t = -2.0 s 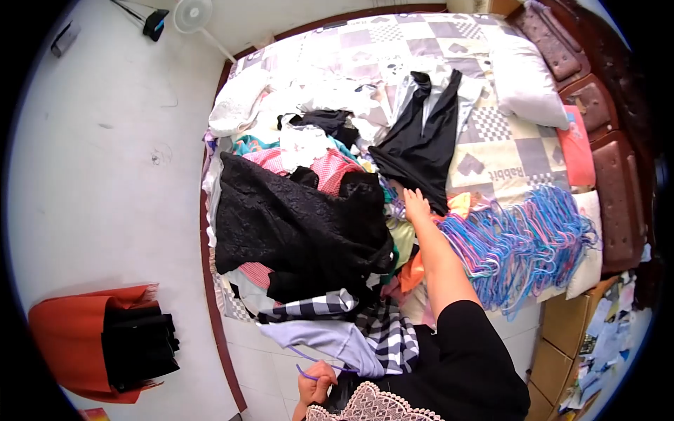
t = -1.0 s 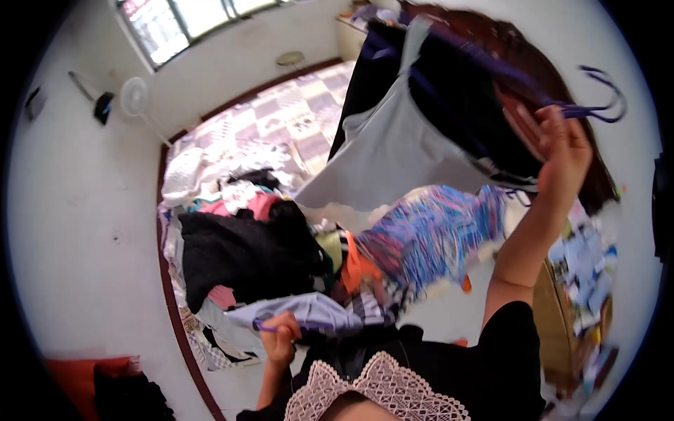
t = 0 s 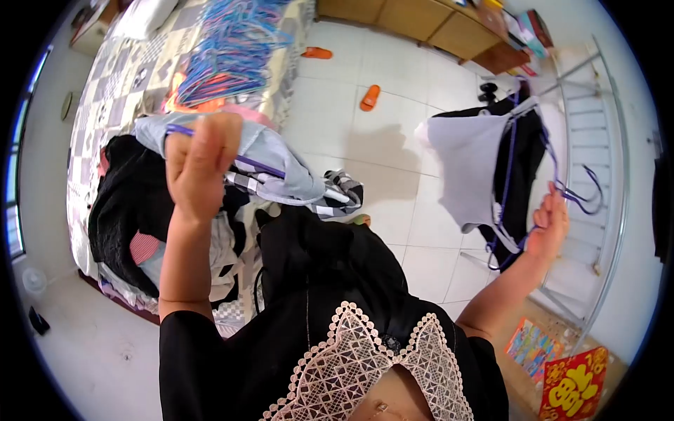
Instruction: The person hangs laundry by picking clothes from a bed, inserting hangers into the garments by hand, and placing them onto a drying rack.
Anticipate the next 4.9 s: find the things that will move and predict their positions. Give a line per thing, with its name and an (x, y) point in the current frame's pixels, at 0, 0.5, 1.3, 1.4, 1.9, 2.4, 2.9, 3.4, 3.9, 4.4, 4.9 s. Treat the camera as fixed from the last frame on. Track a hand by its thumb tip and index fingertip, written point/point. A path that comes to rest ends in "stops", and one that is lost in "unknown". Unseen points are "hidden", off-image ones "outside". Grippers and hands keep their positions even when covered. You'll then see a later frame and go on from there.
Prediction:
lavender and checkered clothes on purple hangers: (276, 174) (450, 159) (556, 240) (548, 247) (539, 300) (549, 313) (547, 305) (547, 305) hidden hidden hidden
black and gray tops on purple hangers: (490, 174) (545, 229) (555, 269) (561, 273) (565, 322) (562, 333) (560, 327) (560, 327) hidden hidden hidden
left hand: (199, 123)/(216, 166) (563, 215)/(561, 203) (589, 280)/(582, 283) (584, 291)/(576, 292) (582, 327)/(582, 326) (577, 327)/(577, 321) (571, 312)/(575, 305) (560, 265)/(561, 250) (461, 272)/(454, 254) (291, 346)/(271, 345) (224, 302)/(211, 304)
right hand: (557, 193)/(549, 183) (553, 223)/(549, 213) (570, 265)/(568, 261) (566, 274)/(565, 272) (581, 323)/(578, 317) (587, 329)/(585, 322) (575, 331)/(576, 333) (580, 310)/(580, 307) (561, 250)/(560, 244) (428, 208)/(419, 204) (247, 95)/(241, 96)

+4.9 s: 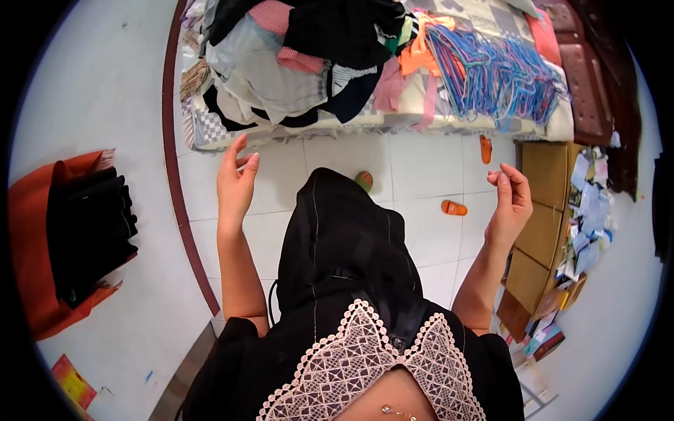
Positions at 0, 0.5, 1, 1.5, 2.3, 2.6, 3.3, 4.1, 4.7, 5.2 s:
black lace top with white trim: (326, 26) (326, 26) outside outside outside outside outside outside outside outside
green hanger: hidden hidden hidden hidden hidden hidden hidden hidden (465, 43) (468, 14)
left hand: (256, 156)/(245, 137) (252, 52)/(244, 38) (300, 20)/(291, 6) outside outside outside outside outside outside outside
right hand: (503, 176)/(500, 166) (488, 100)/(484, 93) (415, 29)/(413, 23) (383, 12)/(364, 14) outside outside outside (457, 74)/(464, 72) (468, 65)/(471, 59) (485, 31)/(484, 30)

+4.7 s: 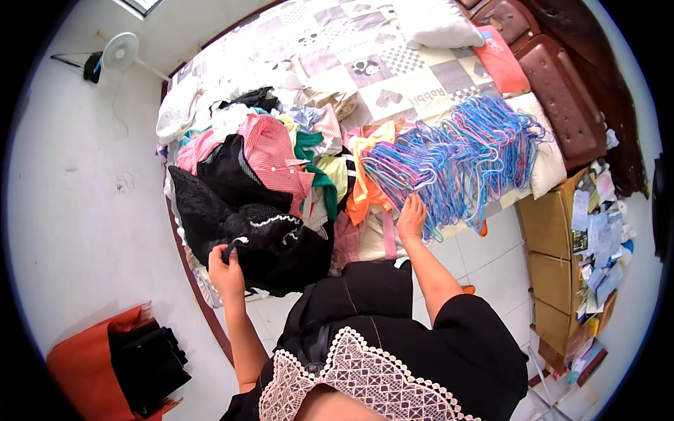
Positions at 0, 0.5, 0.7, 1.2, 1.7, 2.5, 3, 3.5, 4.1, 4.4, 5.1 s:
black lace top with white trim: (253, 234) (244, 235) (238, 238) (222, 227) (225, 209) (234, 220) (242, 230) (232, 221) (308, 227) (366, 170) (350, 27)
green hanger: (398, 179) (366, 194) (318, 233) (254, 244) (227, 189) (244, 249) (261, 220) (227, 194) (298, 252) (352, 86) (344, 50)
left hand: (232, 249)/(227, 249) (213, 226)/(205, 213) (206, 221)/(194, 208) (212, 267)/(187, 255) (262, 286)/(241, 260) (168, 252)/(144, 238) (155, 236)/(152, 237) (279, 295)/(277, 293) (239, 257)/(220, 228) (279, 271)/(278, 262) (288, 268)/(284, 259)
right hand: (406, 207)/(409, 195) (386, 214)/(387, 207) (354, 270)/(355, 267) (236, 254)/(232, 243) (189, 201)/(188, 195) (197, 289)/(222, 290) (234, 239)/(243, 238) (192, 204)/(193, 200) (249, 303)/(246, 282) (324, 71)/(331, 70) (339, 50)/(339, 46)

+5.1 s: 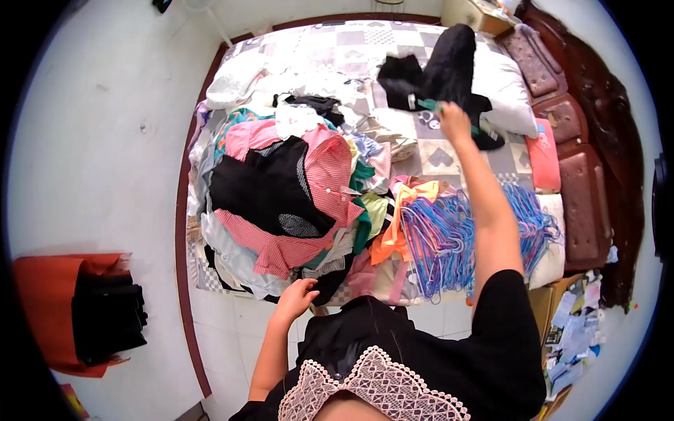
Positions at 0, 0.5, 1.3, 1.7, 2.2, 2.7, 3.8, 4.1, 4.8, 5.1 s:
black lace top with white trim: (442, 84) (426, 151) stops
green hanger: (437, 108) (397, 202) (399, 201) (399, 201) (399, 201) hidden hidden hidden hidden hidden
black top with mesh panel: (269, 189) (269, 189) (273, 193) (283, 190) (263, 193) (236, 224) (215, 246) (237, 246) (228, 259) (236, 257)
purple hanger: hidden hidden (421, 253) (417, 246) (412, 248) (343, 279) (324, 292) (325, 247) (307, 236) (316, 240)
left hand: (317, 293)/(314, 282) (306, 274)/(305, 266) (313, 221)/(299, 212) (324, 226)/(320, 227) (283, 233)/(285, 243) (270, 256)/(272, 241) (235, 269)/(238, 248) (248, 287)/(250, 265) (263, 305)/(264, 284) (256, 299)/(259, 286)
right hand: (440, 111)/(440, 107) (377, 233)/(378, 227) (428, 269)/(431, 266) (422, 266)/(428, 266) (420, 268)/(421, 265) (365, 268)/(351, 272) (343, 276)/(329, 283) (344, 233)/(331, 232) (315, 223)/(302, 220) (339, 209)/(323, 209)

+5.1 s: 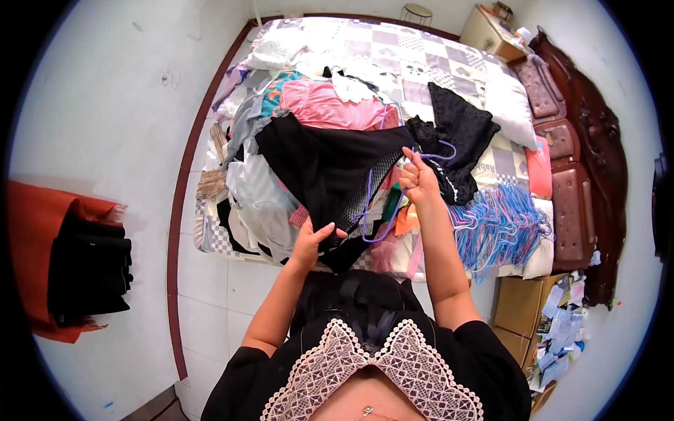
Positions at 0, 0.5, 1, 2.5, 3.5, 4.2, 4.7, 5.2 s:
black top with mesh panel: (332, 171) (329, 176) (381, 193) (439, 164) (416, 208) (410, 224) (415, 215) (413, 216)
purple hanger: (392, 177) (391, 178) (438, 177) (490, 159) (446, 177) (443, 191) (461, 186) (440, 191)
left hand: (333, 224)/(334, 213) (340, 220)/(342, 214) (333, 204)/(333, 195) (433, 149)/(421, 129) (400, 210)/(396, 203) (401, 226)/(401, 214) (392, 233)/(402, 231) (400, 235)/(411, 235)
right hand: (418, 151)/(405, 149) (404, 164)/(392, 161) (459, 175)/(446, 180) (518, 189)/(496, 167) (467, 139)/(474, 133) (462, 161)/(467, 166) (471, 169)/(475, 163) (437, 185)/(441, 179)

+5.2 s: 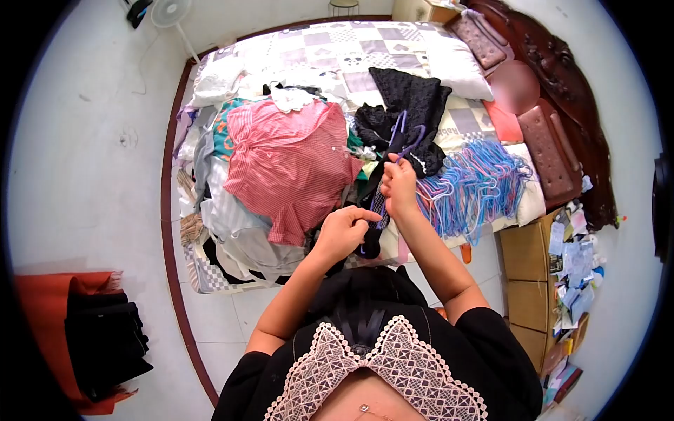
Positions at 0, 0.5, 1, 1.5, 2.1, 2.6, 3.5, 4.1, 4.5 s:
black top with mesh panel: (374, 200) (381, 203) (384, 204) (385, 217) (394, 212) (431, 110) (404, 125) stops
purple hanger: (392, 168) (403, 172) (401, 168) (398, 197) (416, 200) (460, 65) (389, 157) hidden hidden
red and white striped shirt: (288, 163) (288, 163) (288, 163) (288, 163) (288, 163) (288, 163) (290, 166) (310, 168) (314, 191)
left hand: (361, 223)/(373, 220) (375, 246)/(372, 233) (387, 241)/(390, 235) (363, 181)/(353, 170) (338, 169)/(333, 166) (304, 195)/(302, 192) (281, 208)/(266, 213) (326, 238)/(329, 237) (296, 182)/(264, 162)
right hand: (386, 163)/(390, 156) (409, 146)/(413, 140) (399, 158)/(403, 152) (401, 197)/(404, 204) (436, 196)/(436, 204) (474, 69)/(476, 67) (384, 172)/(385, 167) (350, 147)/(342, 145) (358, 239)/(341, 229)

